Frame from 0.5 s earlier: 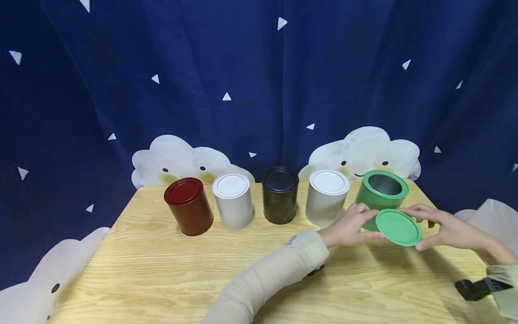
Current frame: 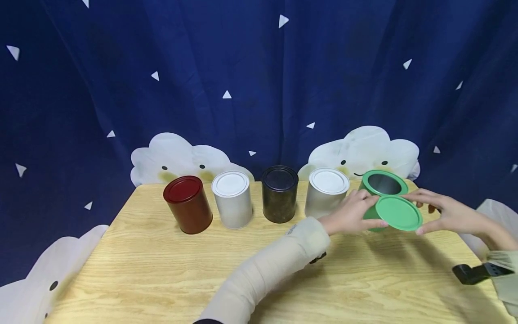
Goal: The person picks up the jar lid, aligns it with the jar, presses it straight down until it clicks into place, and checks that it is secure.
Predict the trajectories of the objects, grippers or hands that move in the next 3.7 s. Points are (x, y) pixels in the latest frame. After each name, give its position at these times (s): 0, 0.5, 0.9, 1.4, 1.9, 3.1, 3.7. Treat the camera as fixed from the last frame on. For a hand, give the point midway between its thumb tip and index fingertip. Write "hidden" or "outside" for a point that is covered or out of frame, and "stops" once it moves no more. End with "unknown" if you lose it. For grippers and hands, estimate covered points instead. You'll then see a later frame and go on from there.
green round jar lid: (399, 212) (398, 197) (393, 186) (391, 184) (388, 182) stops
left hand: (386, 211) (386, 193) (382, 185) (379, 183) (379, 181) stops
right hand: (408, 214) (407, 196) (403, 187) (399, 184) (398, 184) stops

